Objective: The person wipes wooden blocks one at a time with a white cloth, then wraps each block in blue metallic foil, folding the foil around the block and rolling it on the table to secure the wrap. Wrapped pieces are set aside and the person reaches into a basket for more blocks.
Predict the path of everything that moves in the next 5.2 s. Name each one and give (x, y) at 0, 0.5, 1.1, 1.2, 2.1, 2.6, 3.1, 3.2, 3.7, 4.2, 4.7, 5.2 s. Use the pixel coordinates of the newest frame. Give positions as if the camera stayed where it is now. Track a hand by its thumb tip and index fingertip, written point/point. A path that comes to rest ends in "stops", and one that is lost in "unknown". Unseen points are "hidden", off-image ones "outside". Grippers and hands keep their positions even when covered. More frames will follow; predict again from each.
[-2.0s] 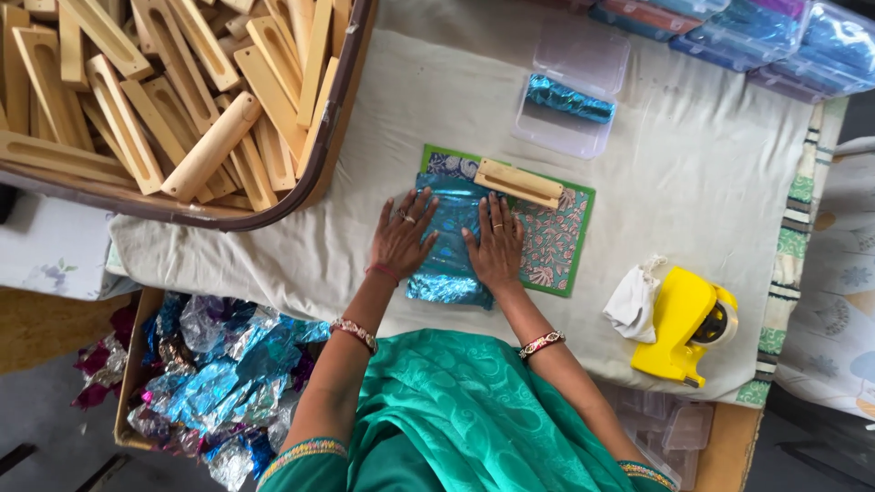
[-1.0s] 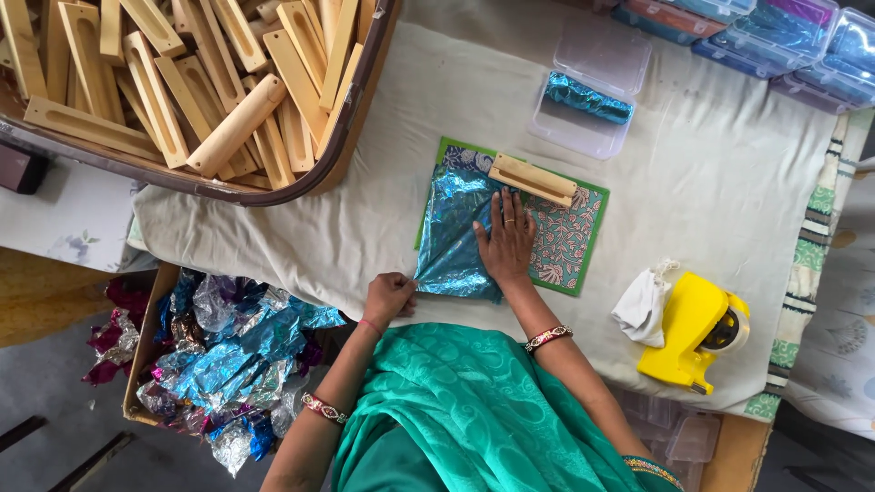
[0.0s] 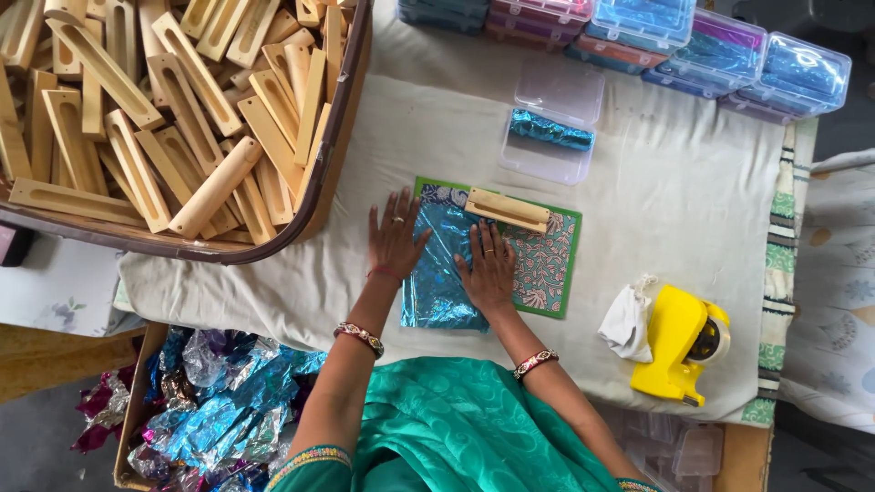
grooved wooden block: (507, 210) (507, 210) (498, 204) (495, 205) (473, 214) (446, 214) (442, 222) stops
left hand: (428, 228)/(415, 195) (464, 269)/(455, 231) (466, 271)/(455, 229) (466, 271)/(455, 229) (466, 270)/(455, 229) (465, 274)/(449, 232) (418, 242)/(407, 220) (411, 231)/(402, 208) (418, 233)/(407, 203) (413, 219)/(404, 194) (433, 239)/(406, 191) (429, 252)/(410, 193)
right hand: (457, 256)/(474, 226) (461, 263)/(476, 227) (510, 224)/(512, 190) (509, 227)/(507, 196) (487, 235)/(488, 204) (464, 231)/(457, 203) (462, 238)/(452, 211) (461, 240)/(453, 213) (456, 239)/(452, 210) (455, 241)/(452, 216) (466, 237)/(463, 212) (463, 244)/(460, 218)

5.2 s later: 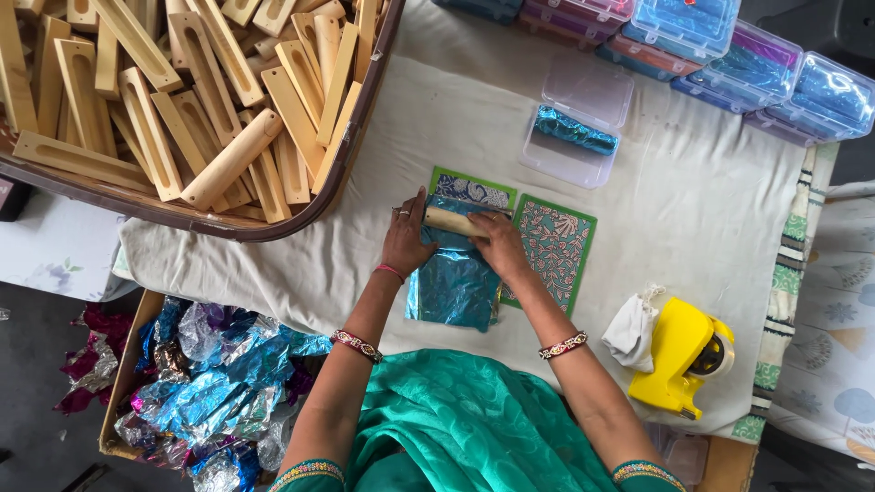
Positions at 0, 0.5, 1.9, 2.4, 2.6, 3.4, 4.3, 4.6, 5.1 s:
grooved wooden block: (457, 221) (456, 219) (467, 222) (466, 228) (466, 230) (467, 238) stops
left hand: (434, 246)/(420, 184) (423, 207)/(423, 183) (438, 215)/(426, 195) (437, 227)/(428, 206) (437, 230)/(430, 208) (426, 240)/(442, 223) (435, 252)/(437, 232) (439, 248)/(443, 223) (432, 242)/(440, 223)
right hand: (469, 240)/(469, 214) (470, 239)/(472, 212) (494, 236)/(510, 196) (493, 249)/(501, 218) (492, 248)/(503, 220) (505, 237)/(511, 222) (486, 254)/(490, 233) (486, 256)/(491, 234) (487, 253)/(501, 221)

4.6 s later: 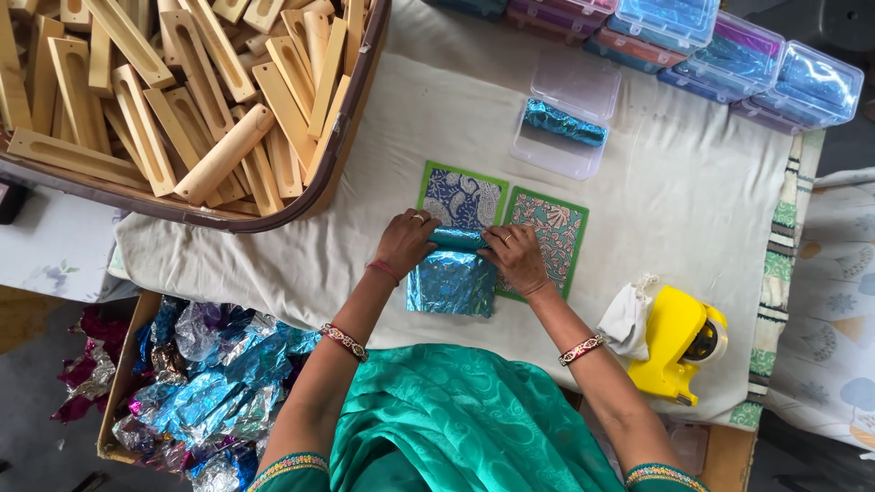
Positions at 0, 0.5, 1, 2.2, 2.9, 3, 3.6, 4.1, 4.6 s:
blue metallic foil sheet: (453, 272) (454, 270) (451, 272) (448, 271) (451, 272) (453, 271) (462, 248) stops
left hand: (434, 247)/(437, 223) (427, 242)/(434, 223) (420, 248)/(424, 223) (412, 252)/(414, 220) (429, 256)/(432, 240) (428, 256)/(432, 240) (439, 235)/(440, 218) (441, 245)/(438, 224) (440, 256)/(440, 239)

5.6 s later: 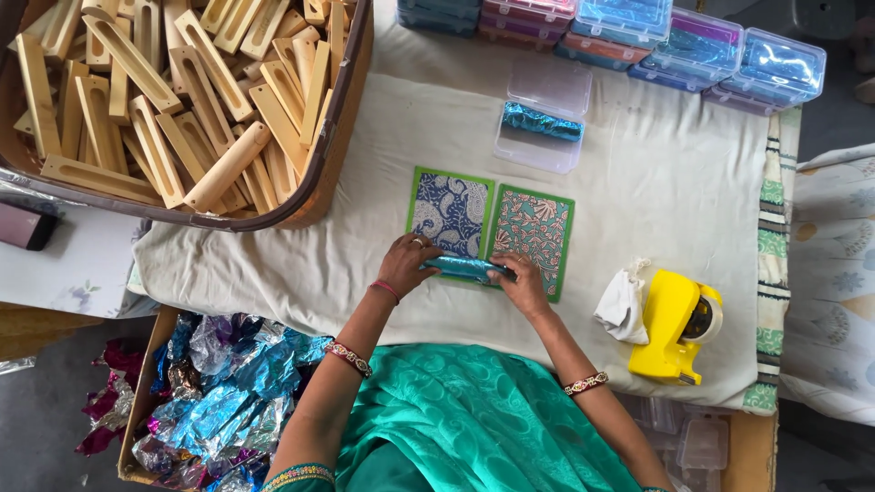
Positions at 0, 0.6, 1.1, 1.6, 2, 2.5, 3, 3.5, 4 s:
grooved wooden block: (463, 268) (464, 279) (455, 281) (455, 282) (454, 280) (548, 144) (540, 138) (553, 147) (539, 142)
blue metallic foil sheet: (463, 268) (464, 279) (455, 281) (455, 282) (454, 280) (548, 144) (540, 138) (553, 147) (539, 142)
left hand: (438, 272)/(440, 254) (437, 282)/(434, 263) (430, 288)/(425, 266) (426, 288)/(424, 270) (430, 286)/(425, 261) (424, 247)/(420, 239) (421, 240)/(419, 241) stops
right hand: (489, 273)/(491, 260) (483, 296)/(488, 271) (483, 298)/(484, 274) (486, 300)/(483, 275) (488, 300)/(487, 277) (571, 177)/(579, 156) (563, 165)/(565, 146) (577, 178)/(576, 160) (564, 166)/(563, 148)

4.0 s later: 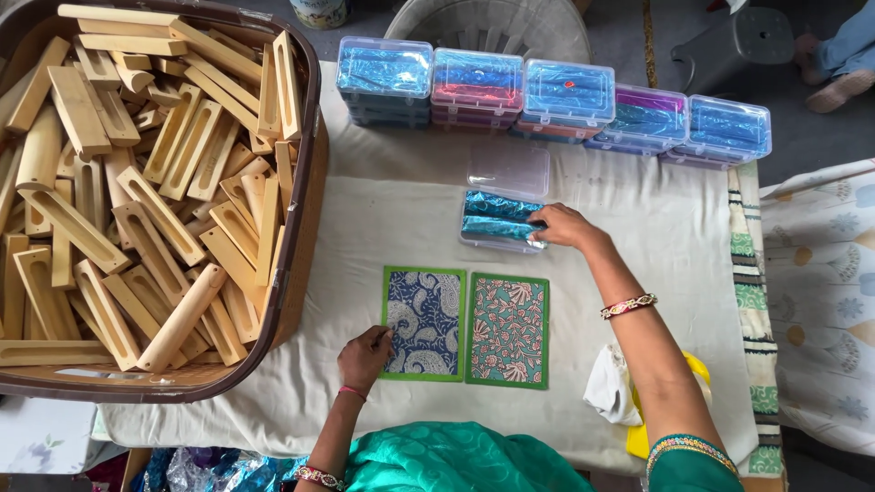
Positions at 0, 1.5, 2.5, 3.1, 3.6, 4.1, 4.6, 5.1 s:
grooved wooden block: (182, 318) (182, 318) (182, 318) (182, 318) (148, 316) (167, 300) (168, 332) (168, 332)
grooved wooden block: (75, 228) (75, 228) (75, 228) (75, 228) (75, 228) (75, 228) (75, 228) (71, 200)
left hand: (390, 334)/(390, 333) (389, 333)/(389, 335) (390, 330)/(391, 332) (379, 329)/(370, 316) (183, 294)/(157, 272) (200, 283)/(190, 263) (98, 224)/(79, 221) (127, 202)/(56, 194)
right hand: (531, 240)/(529, 220) (488, 228)/(505, 194) (527, 234)/(546, 200) (497, 334)/(507, 313) (499, 326)/(509, 305) (505, 333)/(516, 312) stops

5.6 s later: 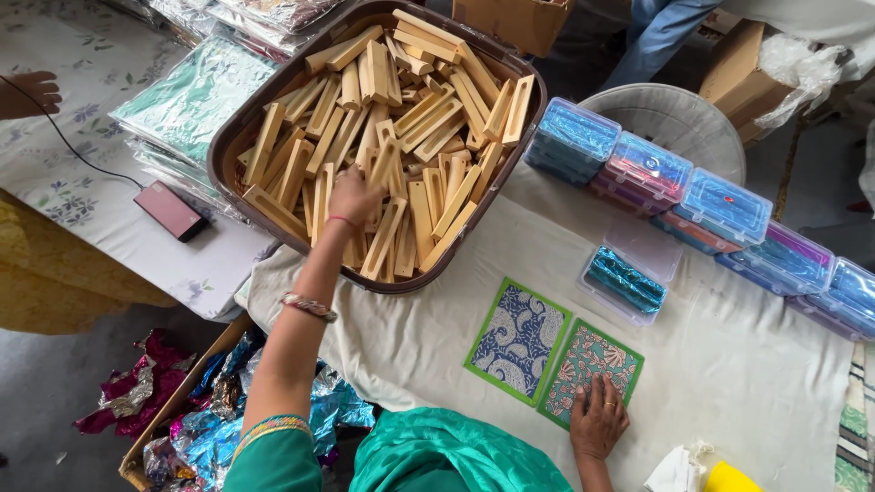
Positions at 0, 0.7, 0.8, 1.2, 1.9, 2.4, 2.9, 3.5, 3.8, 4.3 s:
grooved wooden block: (379, 175) (357, 160) (349, 154) (320, 184) (321, 174) (333, 194) (344, 178) (518, 331) (532, 337) (552, 366)
grooved wooden block: hidden hidden hidden (293, 178) (292, 164) (288, 203) (301, 153) (529, 289) (532, 296) (526, 324)
left hand: (381, 188)/(364, 175) (373, 174)/(365, 154) (370, 167)/(362, 155) (327, 192)/(316, 186) (316, 178)/(301, 160) (344, 204)/(329, 200) (326, 156)/(323, 153) (535, 308)/(534, 297) (533, 307)/(531, 300) (548, 373)/(550, 343)

